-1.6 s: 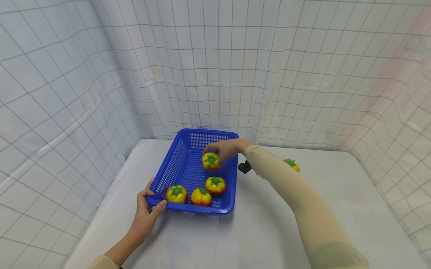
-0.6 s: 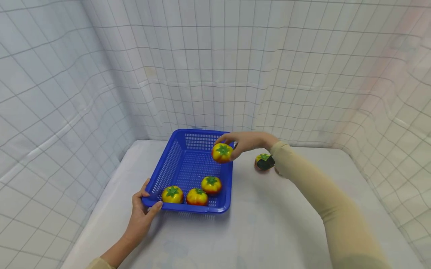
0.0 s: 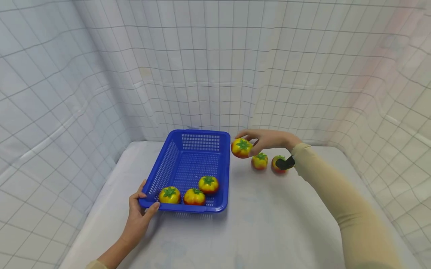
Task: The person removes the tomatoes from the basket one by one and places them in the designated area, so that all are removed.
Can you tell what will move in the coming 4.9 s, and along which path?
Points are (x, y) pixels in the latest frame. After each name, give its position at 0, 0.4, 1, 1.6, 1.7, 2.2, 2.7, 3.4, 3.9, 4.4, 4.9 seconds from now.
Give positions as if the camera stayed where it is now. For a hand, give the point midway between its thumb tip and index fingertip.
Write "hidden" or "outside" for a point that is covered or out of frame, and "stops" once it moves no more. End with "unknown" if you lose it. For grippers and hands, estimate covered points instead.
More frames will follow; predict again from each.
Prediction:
yellow-red tomato: (242, 148) (258, 147) (279, 148) (299, 152) (301, 153) (306, 157) (304, 162) (303, 164) stops
right hand: (236, 148) (253, 147) (273, 149) (293, 151) (294, 152) (300, 157) (298, 162) (298, 163) (297, 163) (296, 164) (302, 163)

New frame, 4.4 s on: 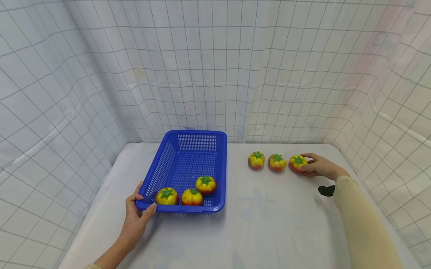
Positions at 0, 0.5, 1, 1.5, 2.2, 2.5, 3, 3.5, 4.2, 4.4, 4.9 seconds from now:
right hand: (293, 162) (299, 161) (304, 150) (289, 141) (260, 143) (246, 144) (224, 146) (197, 153) (170, 170) (165, 176) (161, 187)

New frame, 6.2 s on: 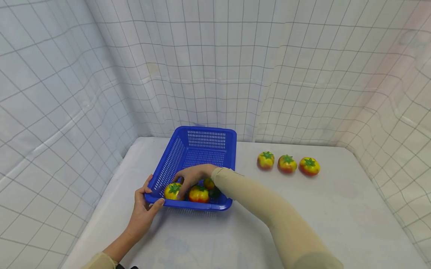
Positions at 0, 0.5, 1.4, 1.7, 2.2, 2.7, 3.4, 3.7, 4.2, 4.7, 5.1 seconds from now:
yellow-red tomato: (174, 192) (174, 192) (181, 177) (189, 167) (208, 153) (234, 148) (255, 159) (262, 166) (267, 177) (268, 181) (267, 182)
right hand: (168, 191) (168, 192) (175, 177) (183, 167) (202, 153) (227, 147) (250, 158) (255, 166) (260, 176) (261, 180) (260, 181)

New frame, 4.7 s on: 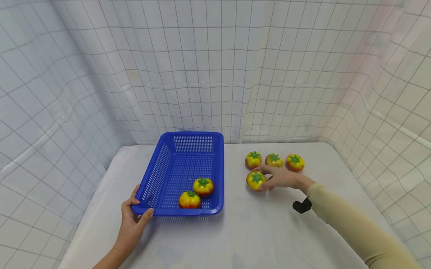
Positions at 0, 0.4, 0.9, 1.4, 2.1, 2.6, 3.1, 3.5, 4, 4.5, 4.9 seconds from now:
right hand: (249, 180) (249, 182) (249, 182) (249, 182) (250, 181) (253, 180) (258, 172) (256, 166) (239, 163) (224, 161) (214, 159)

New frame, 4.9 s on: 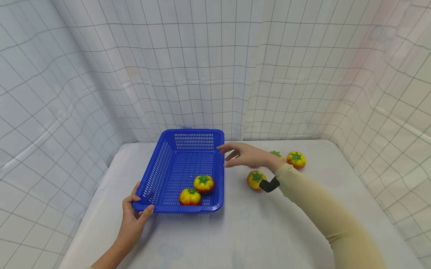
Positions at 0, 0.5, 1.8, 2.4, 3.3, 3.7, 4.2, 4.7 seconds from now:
yellow-red tomato: (204, 184) (204, 184) (204, 184) (204, 184) (203, 185) (203, 185) (202, 184) (199, 176)
right hand: (214, 157) (201, 157) (190, 173) (195, 178) (196, 183) (196, 184) (195, 183) (193, 176)

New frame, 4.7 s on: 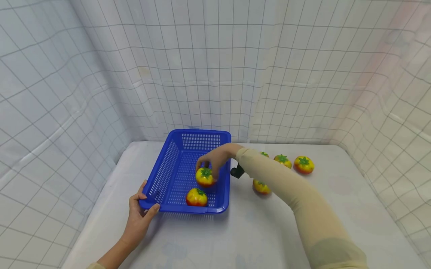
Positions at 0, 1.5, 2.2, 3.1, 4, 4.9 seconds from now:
yellow-red tomato: (205, 177) (230, 155) (250, 155) (275, 164) (289, 179) (289, 185)
right hand: (199, 176) (224, 152) (245, 153) (270, 162) (284, 177) (283, 182)

